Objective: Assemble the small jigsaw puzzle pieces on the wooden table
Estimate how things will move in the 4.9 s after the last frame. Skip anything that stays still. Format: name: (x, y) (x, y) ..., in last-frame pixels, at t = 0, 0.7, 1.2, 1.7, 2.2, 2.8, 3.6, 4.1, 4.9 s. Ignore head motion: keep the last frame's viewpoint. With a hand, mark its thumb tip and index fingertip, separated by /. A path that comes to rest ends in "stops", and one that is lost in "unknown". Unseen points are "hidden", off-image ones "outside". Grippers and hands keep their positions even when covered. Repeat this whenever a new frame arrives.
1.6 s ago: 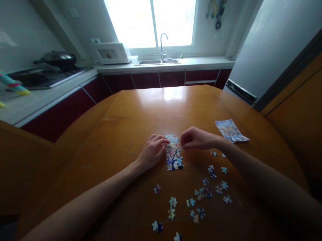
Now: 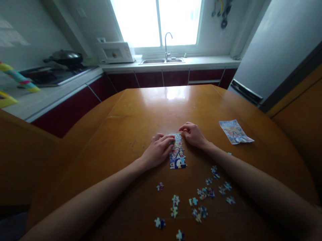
left hand: (173, 146)/(176, 142) (172, 145)/(176, 141) (171, 144)/(174, 141) (171, 144)/(174, 140) (170, 142)/(173, 134) (171, 143)/(174, 136) stops
right hand: (184, 132)/(179, 133) (183, 135)/(179, 138) (182, 135)/(178, 138) (183, 135)/(178, 137) (190, 127)/(185, 127) (189, 129)/(185, 130) (206, 112)/(205, 110) (216, 159)/(216, 164) (215, 162)/(214, 167)

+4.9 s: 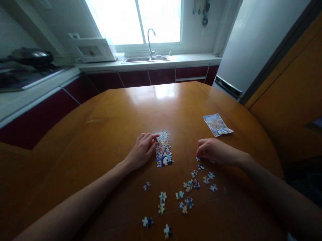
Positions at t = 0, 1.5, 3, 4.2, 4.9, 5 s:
white and light blue jigsaw piece: (198, 158) (192, 149) (176, 159) stops
left hand: (157, 142)/(160, 137) (156, 143)/(159, 139) (161, 154)/(165, 154) (166, 165)/(175, 162) stops
right hand: (199, 156)/(199, 161) (193, 150)/(190, 152) (178, 161)/(180, 162) stops

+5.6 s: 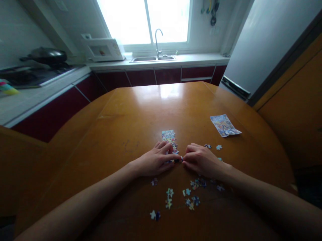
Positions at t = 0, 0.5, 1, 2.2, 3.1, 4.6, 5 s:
navy and white jigsaw piece: (155, 216) (155, 216) (155, 216) (155, 216) (155, 216) (181, 157) (180, 158)
left hand: (174, 164)/(181, 159) (171, 161)/(179, 161) (172, 165)/(182, 163) (169, 165)/(181, 163) (162, 148)/(167, 147) (168, 152)/(173, 152) (169, 157)/(176, 156)
right hand: (184, 162)/(188, 165) (185, 162)/(188, 167) (187, 161)/(184, 164) (188, 158)/(181, 162) (178, 175)/(175, 176) (183, 155)/(184, 156) (182, 155)/(182, 157)

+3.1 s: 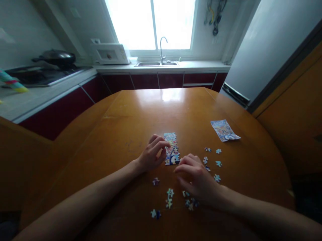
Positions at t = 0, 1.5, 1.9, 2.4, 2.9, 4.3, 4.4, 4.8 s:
navy and white jigsaw piece: (156, 214) (182, 158) stops
left hand: (165, 149)/(170, 148) (170, 153)/(175, 153) (171, 158)/(178, 157) (174, 163)/(182, 159) (173, 163)/(182, 159) (174, 164)/(182, 160) (174, 164)/(182, 159) (171, 155)/(178, 152)
right hand: (179, 175)/(176, 176) (184, 157)/(185, 157) (183, 157)/(183, 158) (183, 157)/(182, 159) (188, 157)/(183, 162) (191, 153)/(185, 158) (197, 145)/(189, 149) (215, 131)/(209, 133)

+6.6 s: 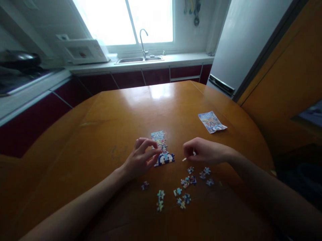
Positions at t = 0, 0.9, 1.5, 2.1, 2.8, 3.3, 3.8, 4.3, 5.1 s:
blue patterned jigsaw piece: (185, 159) (168, 158) (166, 156) (170, 152) stops
left hand: (157, 153)/(161, 153) (163, 162)/(164, 159) (163, 161)/(163, 155) (160, 157)/(167, 155) stops
right hand: (192, 159)/(191, 162) (168, 160)/(170, 159) (168, 160)/(167, 162) (172, 152)/(173, 157) (171, 152)/(172, 157) (174, 152)/(172, 156) (175, 148)/(173, 152) (173, 150)/(171, 153) (180, 145)/(173, 151)

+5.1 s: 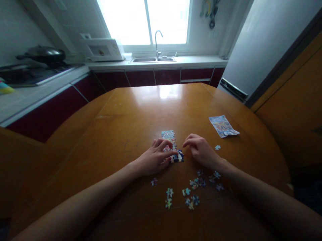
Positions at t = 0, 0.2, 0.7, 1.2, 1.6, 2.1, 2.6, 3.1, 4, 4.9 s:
right hand: (191, 146)/(183, 150) (191, 148)/(183, 152) (190, 148)/(185, 150) (182, 151)/(181, 153) (181, 152)/(182, 153) (182, 152)/(181, 152) (181, 150)/(179, 152) (179, 152)/(177, 152) (181, 149)/(180, 149) (180, 149)/(176, 153)

